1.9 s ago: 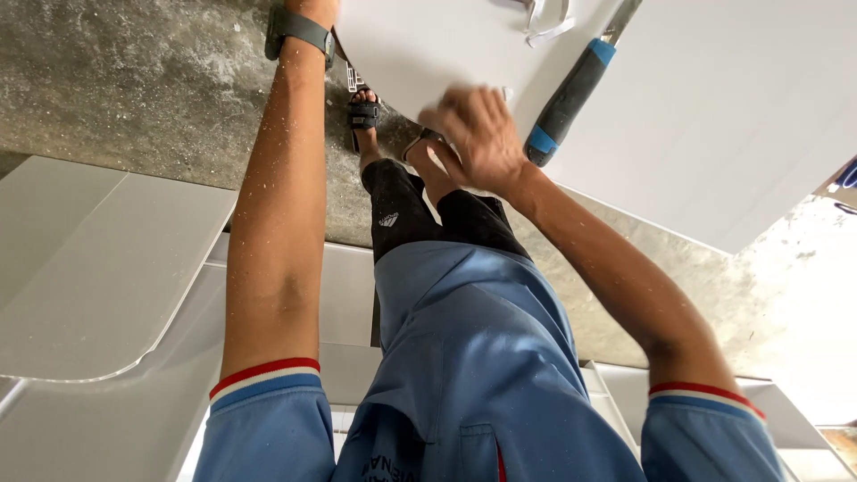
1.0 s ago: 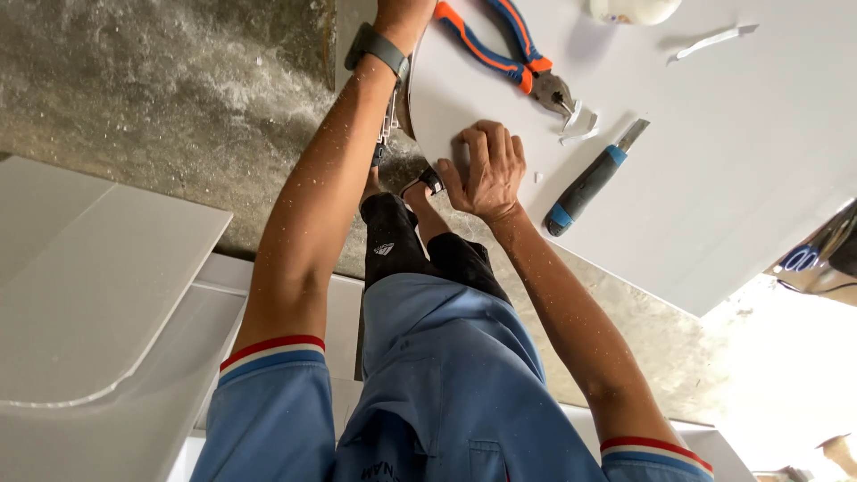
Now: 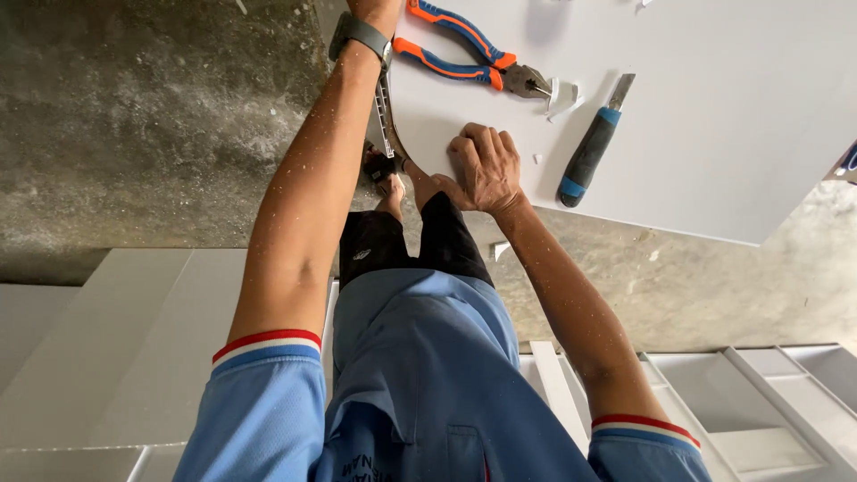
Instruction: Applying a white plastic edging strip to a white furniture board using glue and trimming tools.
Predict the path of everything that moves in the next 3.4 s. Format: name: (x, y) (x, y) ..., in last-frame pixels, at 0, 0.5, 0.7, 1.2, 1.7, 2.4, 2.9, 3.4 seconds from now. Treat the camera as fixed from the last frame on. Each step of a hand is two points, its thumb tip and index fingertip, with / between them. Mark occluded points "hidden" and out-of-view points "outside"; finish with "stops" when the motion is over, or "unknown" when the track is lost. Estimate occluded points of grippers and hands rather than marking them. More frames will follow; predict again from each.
white plastic edging strip: (359, 77) (330, 67) (319, 63) (231, 7) outside outside outside outside
white furniture board with rounded corner: (629, 107) (629, 107) (629, 107) (629, 107) (629, 107) outside outside outside
right hand: (431, 177)/(456, 145) (390, 175)/(423, 138) (371, 190)/(408, 149) (374, 202)/(413, 170) (340, 159)/(382, 125) (296, 129)/(386, 178) (273, 80)/(332, 128) (260, 52)/(315, 114)

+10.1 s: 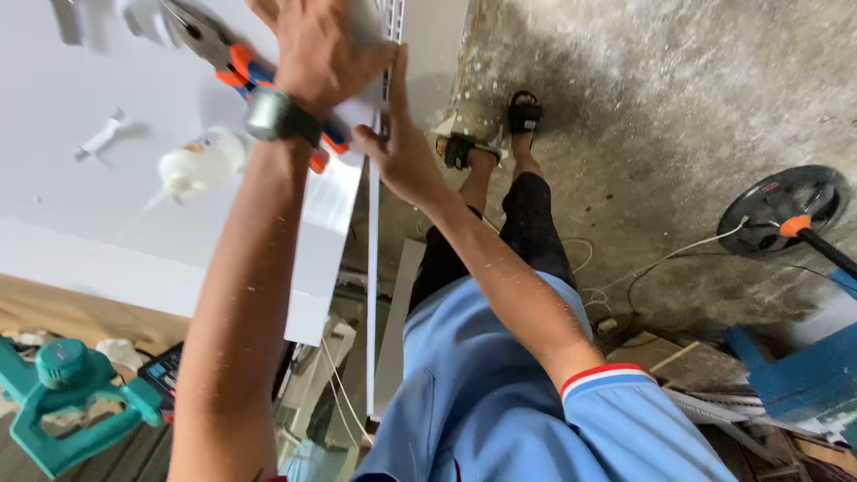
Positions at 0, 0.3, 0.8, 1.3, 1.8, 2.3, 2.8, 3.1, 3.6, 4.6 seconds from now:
white plastic edging strip: (374, 221) (369, 222) (378, 221) (367, 230) (364, 246) (373, 248) (419, 228) (443, 257) (457, 181) (504, 255)
right hand: (359, 141)/(401, 76) (355, 142)/(382, 70) (353, 146)/(371, 73) (345, 143)/(369, 74) (351, 141)/(376, 89) (359, 146)/(384, 89) (385, 152)/(379, 134) (410, 155)/(414, 156) (441, 150)/(434, 148) (359, 45)/outside

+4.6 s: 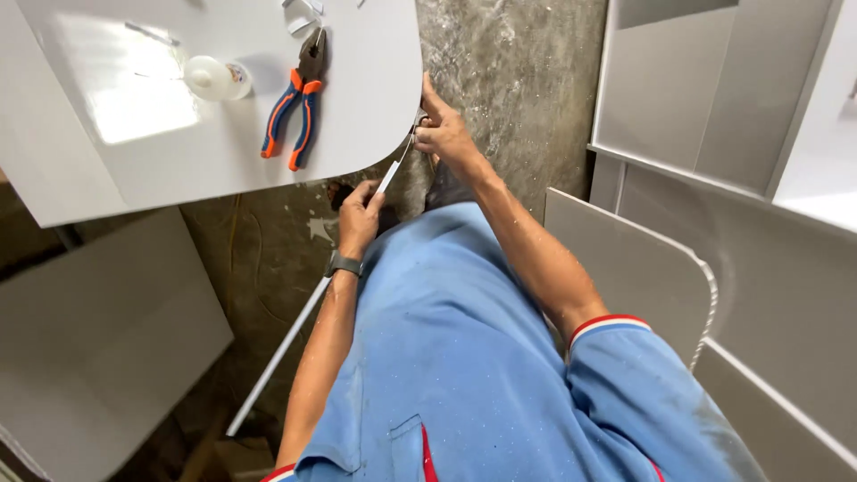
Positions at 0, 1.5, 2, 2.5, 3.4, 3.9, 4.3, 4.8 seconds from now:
white plastic edging strip: (319, 292) (358, 304) (372, 306) (378, 304) (384, 296) (397, 276) (343, 262) (293, 204)
left hand: (382, 194)/(380, 183) (409, 180)/(405, 172) (411, 185)/(408, 181) (411, 187)/(406, 186) (405, 187)/(400, 181) (406, 165)/(400, 157) (402, 143)/(394, 141) (385, 142)/(384, 132)
right hand: (420, 134)/(426, 72) (403, 13)/(411, 19) (430, 96)/(420, 84) (428, 72)/(419, 66) (420, 37)/(410, 17) (421, 24)/(410, 12) (484, 71)/(476, 61) outside

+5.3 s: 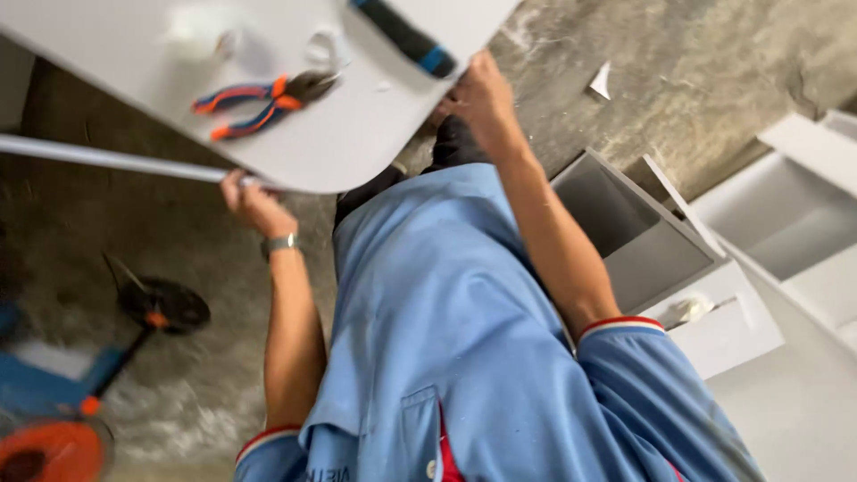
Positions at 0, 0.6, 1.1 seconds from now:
white plastic edging strip: (127, 161) (151, 181) (158, 142)
left hand: (251, 181)/(243, 169) (254, 181)/(251, 172) (216, 146)/(218, 138)
right hand: (475, 53)/(458, 43) (366, 77)/(359, 23) unknown

